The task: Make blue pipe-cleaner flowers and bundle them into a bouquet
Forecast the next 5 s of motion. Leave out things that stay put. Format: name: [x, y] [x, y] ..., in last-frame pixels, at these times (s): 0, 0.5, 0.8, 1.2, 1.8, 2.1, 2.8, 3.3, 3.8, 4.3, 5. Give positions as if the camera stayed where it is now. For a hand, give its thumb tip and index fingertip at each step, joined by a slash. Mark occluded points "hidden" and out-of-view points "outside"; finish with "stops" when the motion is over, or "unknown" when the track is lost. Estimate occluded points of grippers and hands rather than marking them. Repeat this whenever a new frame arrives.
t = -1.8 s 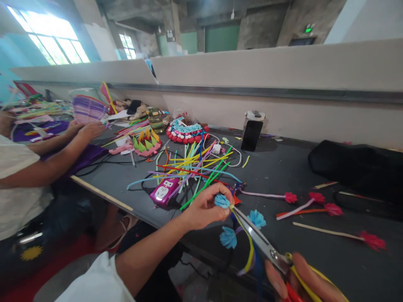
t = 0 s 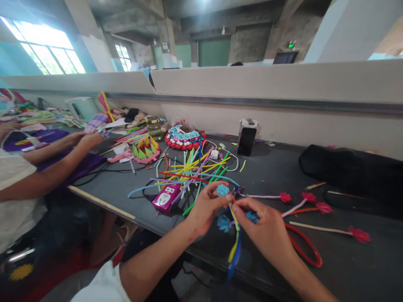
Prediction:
bunch of blue pipe-cleaner flowers: [235, 220] [232, 219] [234, 215] [233, 217] [228, 216] [229, 218] [227, 222] stops
left hand: [233, 197]/[229, 186] [236, 202]/[223, 185] [234, 199]/[229, 198] [234, 200]/[234, 203] [230, 201]/[231, 204] [233, 203]/[233, 207] [234, 208]/[234, 209] [236, 207]/[236, 210] [237, 208]/[238, 211] [238, 209]/[236, 213] [240, 208]/[233, 215]
right hand: [234, 208]/[232, 210] [230, 210]/[230, 208] [232, 205]/[236, 213] [230, 206]/[236, 214] [231, 201]/[233, 202] [233, 200]/[233, 203] [241, 198]/[232, 188] [238, 197]/[234, 197] stops

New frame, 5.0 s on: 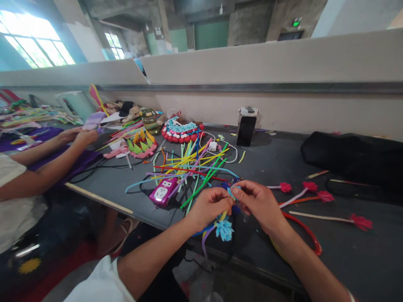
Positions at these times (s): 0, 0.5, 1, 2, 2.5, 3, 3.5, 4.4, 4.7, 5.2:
bunch of blue pipe-cleaner flowers: [224, 217] [222, 216] [221, 215] [223, 213] [225, 215] [233, 211] [228, 204] [228, 207] stops
left hand: [236, 200]/[229, 208] [235, 201]/[231, 209] [229, 201]/[228, 208] [232, 200]/[232, 206] [236, 200]/[230, 206] [243, 202]/[242, 204] [237, 196]/[235, 199] [235, 195]/[236, 203] stops
right hand: [231, 189]/[232, 193] [231, 189]/[231, 194] [230, 189]/[231, 195] [231, 188]/[231, 194] [234, 187]/[234, 193] [244, 182]/[242, 188] [233, 191]/[233, 193] [235, 189]/[235, 194] [236, 190]/[236, 196] [234, 191]/[237, 198]

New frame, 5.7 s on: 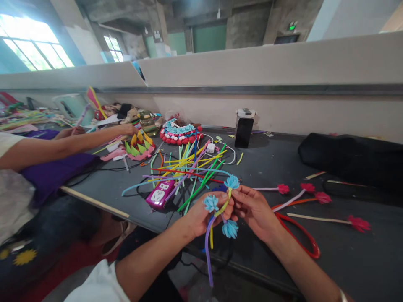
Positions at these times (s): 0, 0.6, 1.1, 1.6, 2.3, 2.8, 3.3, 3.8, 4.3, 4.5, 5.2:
bunch of blue pipe-cleaner flowers: [222, 210] [236, 197] [238, 198] [218, 183] [229, 187] [250, 199] [250, 203] [244, 203] [244, 202] [246, 205] [250, 201]
left hand: [228, 197]/[232, 205] [230, 199]/[235, 196] [235, 204]/[239, 209] [218, 183]/[221, 188] [231, 193]/[235, 190] [258, 209]/[254, 205] [251, 210]/[256, 199] [246, 202]/[245, 203] [240, 196]/[239, 197] [238, 195]/[239, 196] [203, 165]/[203, 167]
right hand: [232, 192]/[234, 199] [247, 181]/[252, 190] [244, 182]/[248, 189] [253, 198]/[243, 196] [231, 201]/[232, 209] [257, 219]/[254, 226] [255, 219]/[247, 220] [262, 219]/[253, 218] [263, 219]/[253, 219] [261, 221]/[252, 222] [260, 216]/[250, 215]

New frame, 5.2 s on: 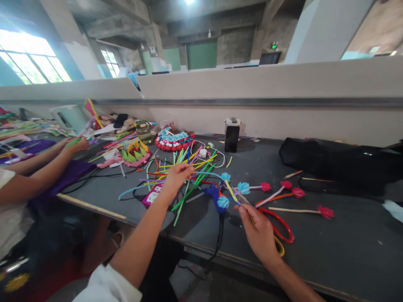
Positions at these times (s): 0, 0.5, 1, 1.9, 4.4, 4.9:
bunch of blue pipe-cleaner flowers: [234, 197] [232, 195] [232, 196] [237, 195] [234, 194] [243, 191]
bright yellow pipe cleaner: hidden hidden [177, 145] [230, 237] [197, 171] [197, 171]
pale yellow-green pipe cleaner: hidden hidden hidden hidden [165, 104] [242, 216]
left hand: [195, 168]/[194, 170] [183, 152]/[179, 153] [179, 129]/[178, 130] [237, 195]/[229, 200] [165, 107]/[165, 108] [233, 192]/[228, 195]
right hand: [242, 209]/[235, 209] [240, 209]/[234, 209] [240, 208]/[233, 210] [245, 208]/[238, 205] [241, 206]/[234, 207] [248, 204]/[240, 202]

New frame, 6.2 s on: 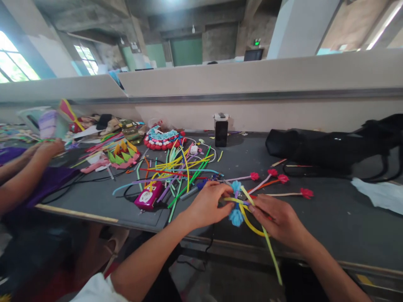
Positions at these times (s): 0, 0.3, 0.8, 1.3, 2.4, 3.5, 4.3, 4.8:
bunch of blue pipe-cleaner flowers: [238, 202] [240, 207] [224, 185] [226, 189] stops
pale yellow-green pipe cleaner: [265, 232] [275, 226] [300, 186] [300, 189] [287, 196] [275, 202] [280, 197] [273, 199]
left hand: [234, 206]/[237, 196] [243, 213]/[243, 221] [224, 185]/[228, 193] [226, 190]/[233, 197] [227, 191]/[234, 196] [232, 193]/[235, 195] stops
right hand: [253, 210]/[247, 212] [255, 210]/[247, 211] [280, 191]/[262, 174] [253, 191]/[249, 185] [246, 192]/[245, 194] [243, 195]/[237, 193] [255, 186]/[248, 180] [245, 193]/[237, 189]

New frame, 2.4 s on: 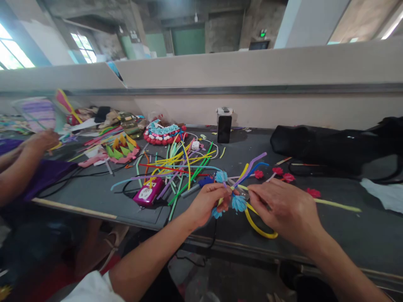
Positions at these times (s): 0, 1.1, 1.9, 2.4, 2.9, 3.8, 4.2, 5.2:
pale yellow-green pipe cleaner: [299, 198] [284, 204] [291, 199] [283, 201] [284, 203] [281, 206] [279, 206] [276, 210]
left hand: [232, 191]/[239, 196] [238, 193]/[239, 194] [234, 191]/[238, 193] [236, 193]/[237, 193] [238, 193]/[234, 199] [231, 194]/[237, 186] [232, 194]/[234, 193] [233, 192]/[231, 188]
right hand: [253, 192]/[251, 194] [248, 195]/[241, 192] [263, 186]/[254, 180] [251, 193]/[242, 188] [249, 194]/[241, 191] [246, 192]/[238, 189] [243, 195]/[235, 193] [239, 193]/[232, 191]

